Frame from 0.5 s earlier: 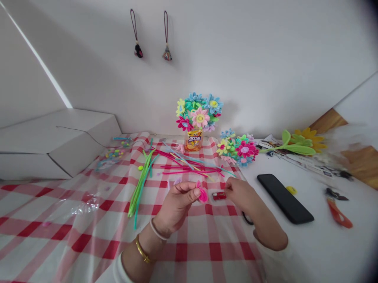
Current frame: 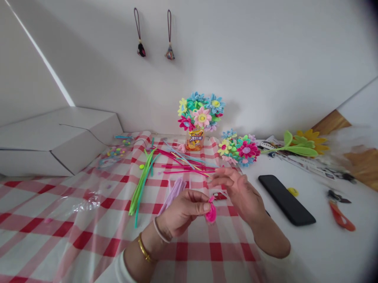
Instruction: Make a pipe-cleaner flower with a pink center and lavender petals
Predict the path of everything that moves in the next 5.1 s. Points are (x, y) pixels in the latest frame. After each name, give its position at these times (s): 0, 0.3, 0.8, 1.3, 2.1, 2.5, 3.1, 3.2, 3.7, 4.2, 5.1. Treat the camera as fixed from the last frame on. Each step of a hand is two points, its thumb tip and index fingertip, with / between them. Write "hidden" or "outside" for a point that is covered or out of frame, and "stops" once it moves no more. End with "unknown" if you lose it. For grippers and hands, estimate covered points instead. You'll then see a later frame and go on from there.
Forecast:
pink pipe-cleaner coil: (211, 213) (211, 212) (210, 209) (207, 202) (205, 198) (205, 198) (205, 198) (205, 198) (204, 194) stops
left hand: (212, 206)/(214, 206) (212, 206)/(216, 206) (211, 202)/(212, 207) (207, 194)/(209, 194) (205, 191)/(208, 192) (205, 192)/(207, 192) (205, 191)/(207, 192) (205, 191)/(207, 192) (204, 189)/(205, 188) stops
right hand: (243, 174)/(218, 173) (252, 176)/(217, 174) (260, 181)/(218, 175) (259, 204)/(222, 173) (249, 209)/(221, 174) (247, 211)/(220, 175) (247, 211)/(220, 175) (242, 210)/(220, 175) (211, 196)/(217, 173) stops

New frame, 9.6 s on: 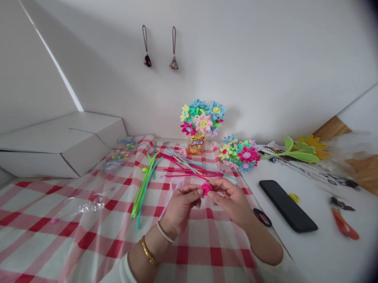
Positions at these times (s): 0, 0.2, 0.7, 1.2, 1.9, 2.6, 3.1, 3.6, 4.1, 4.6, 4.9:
pink pipe-cleaner coil: (206, 189) (206, 192) (205, 193) (205, 193) (202, 191) (201, 189) (207, 185) (204, 184) (201, 182) stops
red lighter: hidden hidden hidden hidden hidden hidden (219, 202) (219, 202) (221, 197) (224, 196) (225, 195)
left hand: (204, 191)/(204, 190) (203, 189)/(204, 189) (206, 192)/(205, 191) (207, 193)/(205, 193) (202, 187)/(202, 192) (202, 188)/(202, 192) (183, 181)/(181, 183) (177, 199)/(168, 200) (169, 195)/(165, 202) (170, 193)/(164, 200) (174, 196)/(165, 203)
right hand: (211, 192)/(209, 186) (210, 193)/(209, 191) (208, 194)/(207, 193) (207, 193)/(205, 194) (206, 190)/(205, 195) (205, 188)/(202, 192) (211, 185)/(210, 190) unknown

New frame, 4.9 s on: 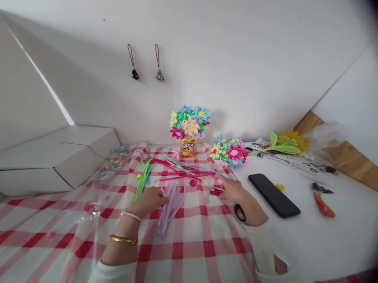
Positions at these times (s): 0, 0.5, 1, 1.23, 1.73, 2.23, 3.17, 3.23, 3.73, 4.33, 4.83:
lavender pipe cleaner: hidden hidden (183, 182) (183, 181) (193, 188) (210, 237) (212, 246) stops
left hand: (168, 198)/(160, 205) (192, 192)/(192, 190) (190, 184)/(189, 188) (188, 182)/(184, 184) (198, 195)/(198, 196) (209, 241)/(219, 248) (208, 252)/(216, 257) stops
right hand: (220, 195)/(214, 176) (215, 183)/(213, 172) (215, 181)/(213, 178) (232, 177)/(230, 177) (232, 182)/(231, 182) (236, 192)/(241, 195) (233, 184)/(235, 187) (228, 186)/(227, 189) (213, 178)/(209, 171) (202, 165)/(198, 163) (206, 179)/(201, 180)

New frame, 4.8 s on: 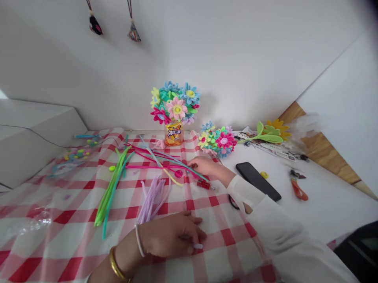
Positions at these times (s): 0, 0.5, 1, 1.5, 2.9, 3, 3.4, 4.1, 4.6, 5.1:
red lighter: (203, 185) (203, 185) (203, 185) (202, 183) (196, 179) (194, 178) (195, 183) (188, 184) (188, 185) (189, 182)
lavender pipe cleaner: (198, 246) (190, 195) (178, 183) (173, 178) (176, 180) (176, 180) (174, 182) (177, 183) stops
left hand: (194, 256)/(203, 257) (195, 203)/(192, 203) (185, 188)/(185, 187) (181, 184)/(179, 187) (173, 183)/(175, 182) (174, 183)/(175, 182) (170, 185)/(173, 184) (172, 187)/(175, 189) stops
right hand: (193, 169)/(187, 170) (202, 165)/(200, 165) (191, 185)/(183, 175) (201, 184)/(203, 181) (196, 168)/(196, 185) (194, 170)/(193, 182) (193, 169)/(194, 185) (190, 176)/(191, 188) (190, 177)/(189, 187) (193, 177)/(197, 188)

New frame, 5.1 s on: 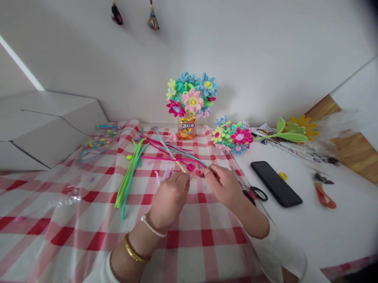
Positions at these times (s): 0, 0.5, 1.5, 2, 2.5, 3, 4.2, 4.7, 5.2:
lavender pipe cleaner: (191, 176) (192, 174) (192, 174) (192, 175) (193, 176) (194, 175) (201, 179) stops
left hand: (187, 180)/(189, 183) (187, 180)/(188, 183) (187, 181)/(189, 183) (187, 180)/(189, 184) (192, 180)/(193, 182) (200, 182)/(199, 180) (198, 183)/(201, 184) stops
right hand: (208, 171)/(212, 182) (206, 172)/(212, 182) (206, 172)/(212, 183) (206, 172)/(212, 182) (208, 173)/(216, 184) (203, 181)/(199, 178) (210, 174)/(203, 173) stops

